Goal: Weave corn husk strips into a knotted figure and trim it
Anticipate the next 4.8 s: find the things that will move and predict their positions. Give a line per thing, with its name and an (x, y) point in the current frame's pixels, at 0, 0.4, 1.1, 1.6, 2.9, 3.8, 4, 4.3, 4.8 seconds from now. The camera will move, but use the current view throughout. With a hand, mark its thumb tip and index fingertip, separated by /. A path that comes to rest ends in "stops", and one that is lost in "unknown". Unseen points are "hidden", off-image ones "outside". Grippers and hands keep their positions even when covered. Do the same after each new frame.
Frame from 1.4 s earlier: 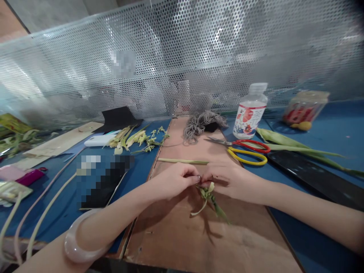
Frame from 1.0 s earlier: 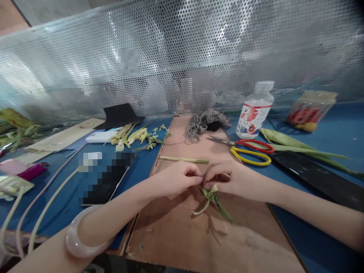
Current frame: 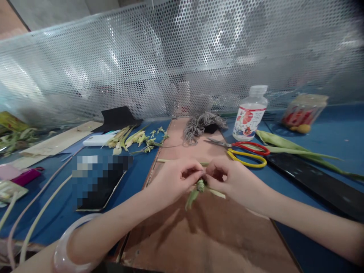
knotted corn husk figure: (200, 187) (202, 192) (204, 186) (208, 188) (213, 184) (211, 181) (209, 179) (207, 175) (198, 170)
left hand: (201, 174)/(205, 179) (206, 177)/(208, 182) (202, 171)/(205, 170) (202, 171)/(206, 172) (205, 173)/(208, 174) (203, 170)/(206, 172) (200, 167)/(203, 170) (196, 163)/(199, 166) (196, 162)/(196, 166)
right hand: (207, 178)/(211, 183) (211, 182)/(211, 184) (209, 175)/(206, 179) (206, 172)/(205, 180) (207, 169)/(207, 174) (210, 167)/(211, 173) (210, 163)/(210, 171) (211, 158)/(212, 166) (213, 159)/(208, 166)

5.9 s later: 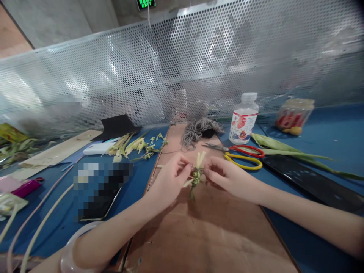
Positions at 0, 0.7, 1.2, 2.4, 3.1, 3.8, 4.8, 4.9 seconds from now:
knotted corn husk figure: (196, 177) (198, 181) (202, 188) (201, 190) (207, 190) (202, 185) (200, 182) (200, 182)
left hand: (193, 166)/(191, 169) (193, 170)/(191, 174) (195, 184)/(195, 187) (194, 184)/(193, 187) (199, 181)/(202, 185) (197, 172)/(197, 178) (201, 177)/(196, 169) (201, 177)/(196, 169)
right hand: (204, 173)/(208, 177) (210, 182)/(204, 181) (210, 189)/(204, 191) (215, 188)/(214, 195) (211, 178)/(207, 183) (206, 165)/(208, 175) (203, 177)/(206, 177) (204, 177)/(207, 178)

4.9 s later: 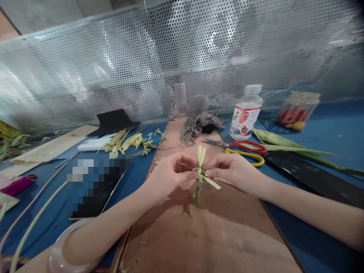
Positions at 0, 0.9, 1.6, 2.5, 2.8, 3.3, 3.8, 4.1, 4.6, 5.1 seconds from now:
knotted corn husk figure: (200, 180) (200, 178) (198, 179) (197, 184) (198, 183) (200, 180) (201, 177) (197, 183) (198, 183) (202, 189)
left hand: (201, 175)/(196, 166) (201, 174)/(197, 168) (197, 172)/(199, 170) (203, 172)/(202, 172) (205, 174)/(202, 175) (201, 170)/(201, 168) (198, 170)/(197, 175) (196, 174)/(194, 179) (198, 179)/(197, 186) (199, 184)/(198, 193)
right hand: (204, 174)/(208, 175) (205, 174)/(202, 174) (201, 169)/(203, 177) (205, 164)/(204, 171) (205, 162)/(204, 170) (208, 158)/(209, 168) (208, 158)/(207, 165) (204, 178)/(198, 172) (210, 171)/(199, 156) (212, 176)/(201, 153)

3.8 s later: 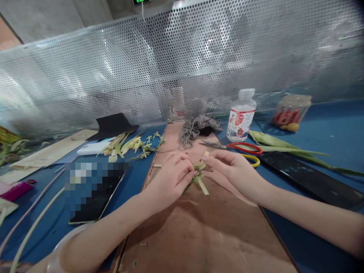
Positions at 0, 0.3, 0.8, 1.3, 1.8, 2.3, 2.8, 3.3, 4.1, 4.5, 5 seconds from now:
knotted corn husk figure: (197, 178) (194, 185) (195, 185) (199, 191) (198, 183) (198, 185) (198, 187) (197, 183) (198, 186) (196, 187) (194, 186)
left hand: (195, 172)/(194, 177) (193, 176)/(191, 181) (194, 181)/(194, 188) (196, 185)/(194, 194) (193, 175)/(190, 180) (200, 180)/(197, 176) (194, 176)/(192, 182) (195, 172)/(192, 179) (196, 180)/(198, 180) stops
right hand: (203, 160)/(203, 167) (200, 179)/(195, 174) (206, 173)/(196, 158) (209, 178)/(198, 155) (209, 172)/(199, 156) (206, 174)/(199, 177) (208, 176)/(204, 181) (203, 172)/(199, 175) (200, 172)/(196, 172) (199, 171)/(197, 172) (197, 177)/(191, 170)

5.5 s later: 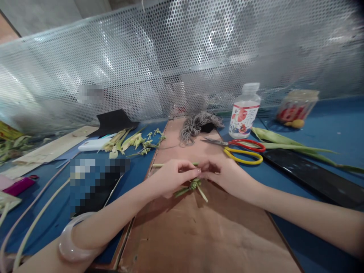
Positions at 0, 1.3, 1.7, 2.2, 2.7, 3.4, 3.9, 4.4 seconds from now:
knotted corn husk figure: (194, 185) (198, 185) (201, 184) (203, 181) stops
left hand: (199, 173)/(198, 177) (200, 171)/(198, 176) (198, 169)/(198, 170) (198, 170)/(199, 172) (198, 168)/(199, 168) (198, 169)/(201, 170) (195, 172)/(198, 174) (198, 171)/(200, 175)
right hand: (199, 175)/(196, 172) (199, 173)/(204, 176) (199, 170)/(205, 173) (201, 164)/(205, 168) stops

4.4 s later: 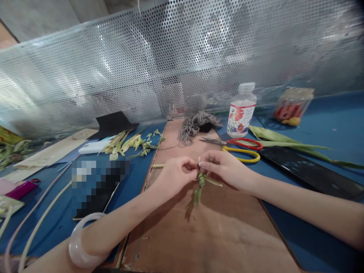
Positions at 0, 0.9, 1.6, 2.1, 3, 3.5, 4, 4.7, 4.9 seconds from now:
right hand: (198, 164)/(202, 168) (199, 167)/(204, 171) (200, 164)/(205, 169) (199, 167)/(204, 171) (198, 167)/(203, 170) (198, 165)/(203, 170) (206, 165)/(204, 167) (201, 166)/(202, 170) (201, 166)/(203, 171)

